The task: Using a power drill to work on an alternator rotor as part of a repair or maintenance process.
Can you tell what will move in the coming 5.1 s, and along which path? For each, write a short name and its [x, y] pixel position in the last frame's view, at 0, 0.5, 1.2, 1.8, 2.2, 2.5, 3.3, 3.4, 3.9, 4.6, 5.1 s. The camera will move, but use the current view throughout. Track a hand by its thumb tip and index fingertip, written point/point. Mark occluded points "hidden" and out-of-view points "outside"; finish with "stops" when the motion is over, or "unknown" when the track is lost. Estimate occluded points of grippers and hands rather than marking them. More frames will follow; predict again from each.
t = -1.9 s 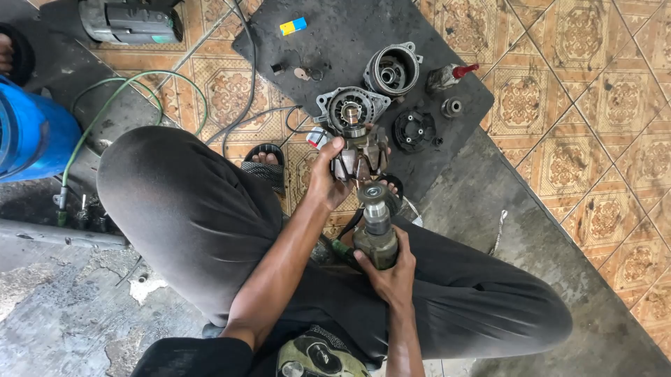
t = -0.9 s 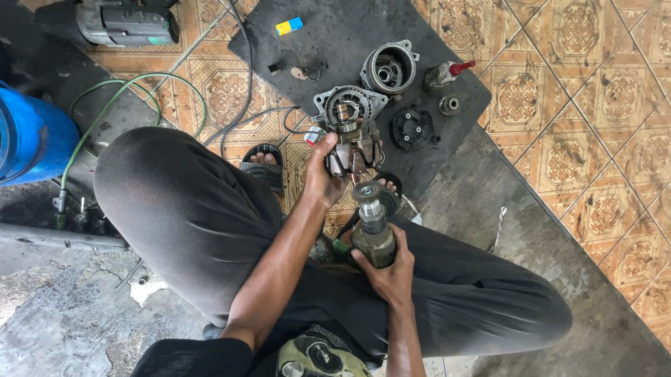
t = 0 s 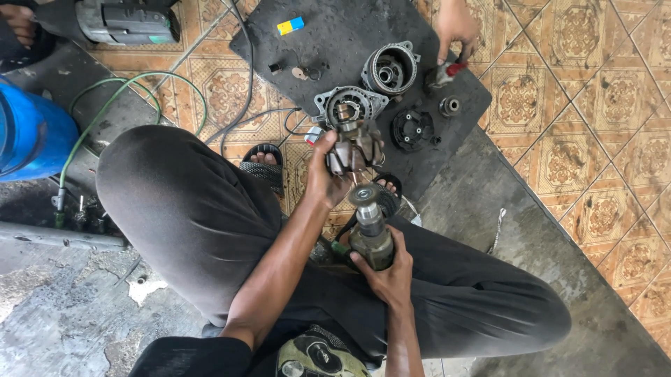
metal alternator rotor: [354, 151] [350, 154] [357, 162] [345, 145] [349, 147] [351, 151] [357, 162] [360, 163] [363, 163] [360, 159] [349, 151]
left hand: [331, 124]/[354, 136] [326, 135]/[365, 121] [330, 147]/[377, 131] [314, 128]/[341, 121] [322, 124]/[350, 120] [332, 133]/[359, 120] [340, 152]/[380, 133] [341, 154]/[381, 134] [344, 156]/[380, 132] [345, 147]/[374, 126] [325, 136]/[366, 122]

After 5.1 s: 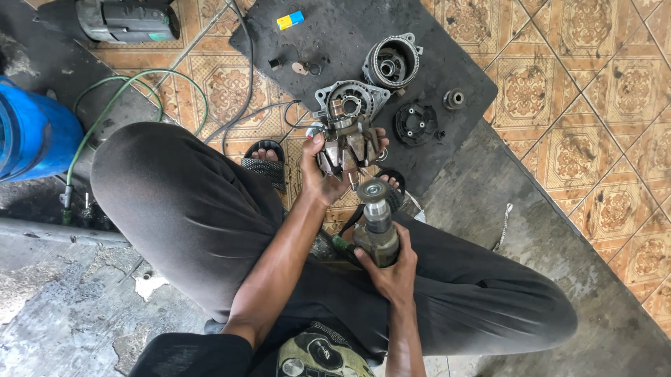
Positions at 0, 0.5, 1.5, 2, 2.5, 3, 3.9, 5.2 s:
metal alternator rotor: [347, 146] [349, 148] [350, 154] [354, 160] [354, 160] [349, 147] [349, 144] [353, 135]
left hand: [322, 131]/[364, 116] [319, 121]/[351, 113] [314, 133]/[371, 124] [323, 143]/[376, 125] [324, 140]/[374, 121] [323, 136]/[362, 112] [323, 133]/[355, 109] [329, 128]/[340, 115]

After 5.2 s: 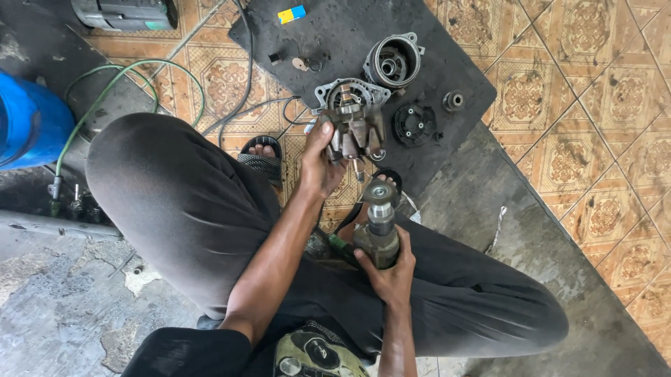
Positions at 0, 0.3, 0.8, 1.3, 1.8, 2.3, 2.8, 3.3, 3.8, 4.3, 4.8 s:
left hand: [330, 126]/[341, 113] [334, 128]/[337, 106] [341, 131]/[339, 102] [341, 133]/[341, 100] [346, 137]/[342, 103] [350, 140]/[347, 106] [321, 124]/[341, 98] [330, 127]/[350, 111] [346, 130]/[339, 104] [353, 133]/[329, 95] [348, 134]/[323, 97]

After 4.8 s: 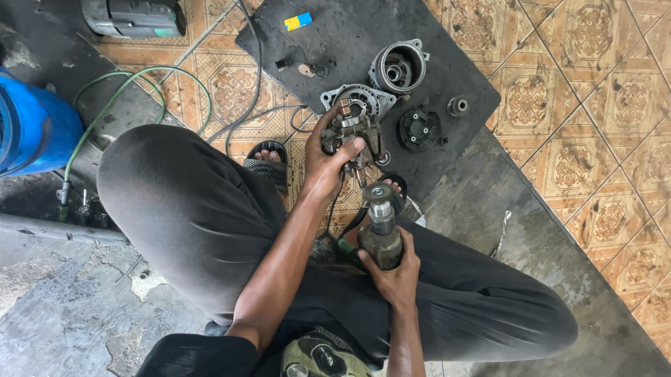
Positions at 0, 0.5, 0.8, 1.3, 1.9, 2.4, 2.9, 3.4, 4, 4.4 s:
metal alternator rotor: [352, 138] [351, 142] [365, 140] [364, 146] [350, 138] stops
left hand: [355, 141]/[331, 105] [326, 121]/[338, 107] [336, 125]/[358, 111] [350, 118]/[375, 126] [359, 128]/[338, 104] [358, 128]/[332, 103] [356, 129]/[333, 109] [354, 128]/[334, 114] stops

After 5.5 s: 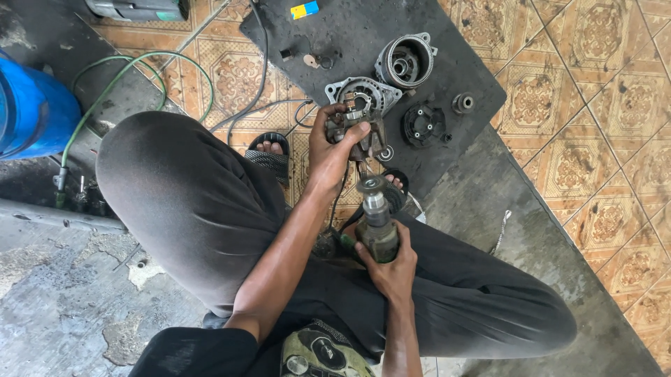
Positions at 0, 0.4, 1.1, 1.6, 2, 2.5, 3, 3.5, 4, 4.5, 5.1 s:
green power drill with wire brush wheel: [379, 229] [376, 230] [385, 226] [386, 232] [385, 232] [385, 232] [384, 230] [383, 229] [383, 229] [391, 227] [392, 231]
left hand: [361, 122]/[343, 108] [361, 122]/[342, 108] [359, 120]/[346, 107] [345, 122]/[355, 116] [355, 127]/[362, 106] [350, 127]/[355, 105] [351, 130]/[353, 105] [350, 134]/[349, 104] [353, 133]/[357, 100] [329, 122]/[344, 108] [336, 109]/[366, 100]
right hand: [355, 244]/[388, 218] [354, 243]/[388, 218] [361, 239]/[396, 217] [362, 246]/[397, 222] [361, 244]/[396, 221] [360, 244]/[397, 220] [361, 242]/[397, 219] [359, 243]/[395, 219] [359, 243]/[395, 220] [366, 238]/[403, 218] [366, 243]/[402, 221]

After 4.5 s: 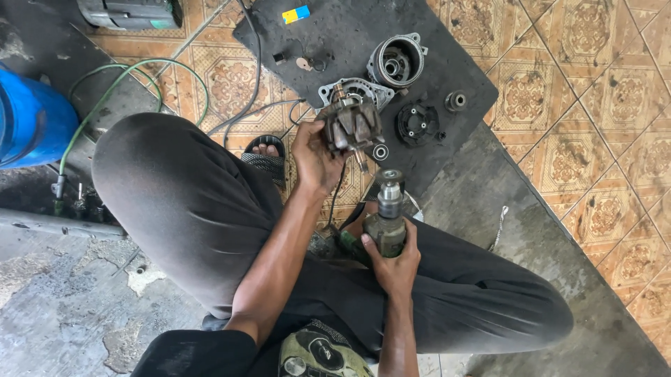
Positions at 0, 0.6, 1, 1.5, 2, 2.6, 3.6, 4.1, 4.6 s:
left hand: [321, 120]/[336, 106] [326, 106]/[355, 97] [333, 110]/[351, 111] [354, 127]/[354, 121] [365, 129]/[344, 98] [366, 136]/[342, 100] stops

